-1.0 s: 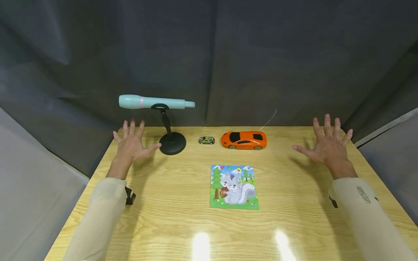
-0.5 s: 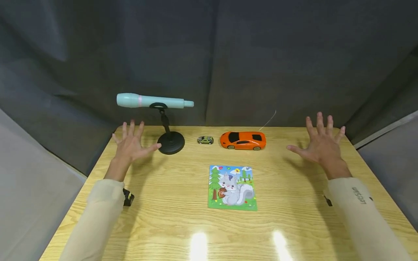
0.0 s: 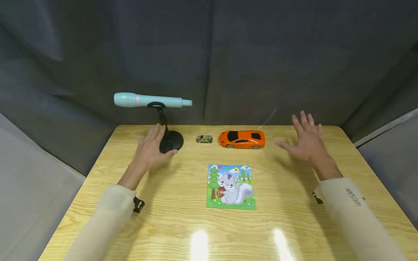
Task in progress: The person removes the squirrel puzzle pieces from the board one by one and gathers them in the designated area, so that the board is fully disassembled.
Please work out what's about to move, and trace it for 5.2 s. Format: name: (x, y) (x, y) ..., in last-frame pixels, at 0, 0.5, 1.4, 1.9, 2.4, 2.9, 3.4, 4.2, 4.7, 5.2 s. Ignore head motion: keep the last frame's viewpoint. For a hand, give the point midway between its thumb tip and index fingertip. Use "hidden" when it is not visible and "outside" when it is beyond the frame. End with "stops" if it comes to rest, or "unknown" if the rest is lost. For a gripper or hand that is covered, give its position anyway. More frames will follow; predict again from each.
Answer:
puzzle piece with small trees and sky: (244, 174) (244, 174) (244, 174) (243, 174) (244, 173) (243, 172) (242, 172) (255, 169) (277, 165) (295, 165)
left hand: (177, 138) (207, 153) (238, 185) unknown
right hand: (289, 128) (271, 141) (252, 169) (250, 173) (250, 175) (250, 174) (249, 171) (264, 164) (285, 160) (302, 161)

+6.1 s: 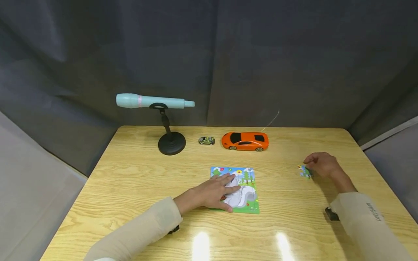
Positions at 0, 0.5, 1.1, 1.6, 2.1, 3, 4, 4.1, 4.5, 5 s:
blue puzzle piece with sky and squirrel ears: (232, 173) (232, 173) (232, 173) (232, 173) (233, 173) (231, 172) (266, 166) (269, 166) (282, 166) (285, 168)
left hand: (243, 197) (242, 197) (234, 193) stops
right hand: (309, 162) (279, 159) (249, 166) (243, 171) (242, 172) (243, 169) (275, 161) (278, 161) (290, 162) (293, 164)

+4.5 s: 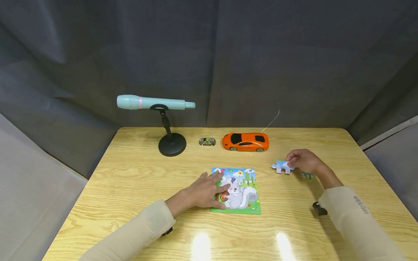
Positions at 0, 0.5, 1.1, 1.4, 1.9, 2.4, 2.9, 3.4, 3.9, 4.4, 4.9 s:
puzzle piece with large green treetop: (218, 175) (218, 175) (218, 175) (218, 175) (218, 175) (218, 175) (218, 175) (218, 175) (218, 175) (219, 174) (229, 170)
right hand: (291, 162) (294, 164) (294, 160) (285, 158) (260, 160) (243, 166) (232, 172) (230, 172) (231, 170) (231, 170) (239, 164)

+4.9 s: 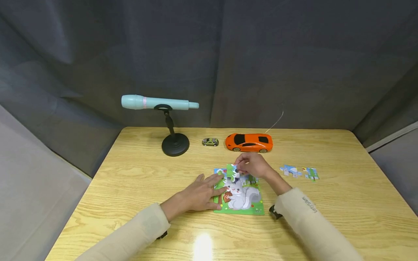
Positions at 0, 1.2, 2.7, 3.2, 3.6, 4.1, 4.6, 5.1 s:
puzzle piece with large green treetop: (233, 171) (272, 168) hidden (273, 168) stops
puzzle piece with squirrel tail: (251, 192) (251, 192) (251, 192) (251, 192) (251, 192) (252, 191) (251, 189) (259, 187)
left hand: (230, 197) (230, 197) (238, 197) (248, 206) (248, 208) unknown
right hand: (243, 165) (280, 162) (267, 167) (256, 180) (254, 184) (254, 183) (255, 183) (265, 178)

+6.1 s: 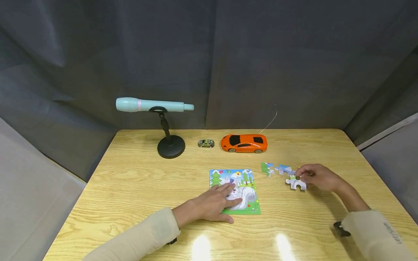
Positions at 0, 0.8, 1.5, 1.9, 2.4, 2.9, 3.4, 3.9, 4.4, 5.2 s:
puzzle piece with squirrel tail: (297, 183) (308, 187) stops
puzzle piece with squirrel face: (234, 191) (234, 191) (234, 191) (234, 191) (234, 191) (234, 191) (232, 189) (232, 187) (238, 187) (275, 183)
right hand: (301, 175) (315, 178) (301, 171) (278, 168) (250, 175) (241, 181) (239, 181) (239, 179) (246, 175) (280, 172)

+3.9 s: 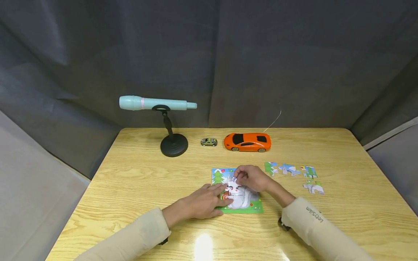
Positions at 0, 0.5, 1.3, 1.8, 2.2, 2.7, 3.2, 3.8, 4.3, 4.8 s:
puzzle piece with squirrel face: (234, 186) (241, 186) (279, 183) (292, 186) stops
right hand: (242, 178) (249, 175) (284, 172) (296, 174) (297, 176) (297, 172) (279, 169) (249, 173) (236, 181) (234, 183)

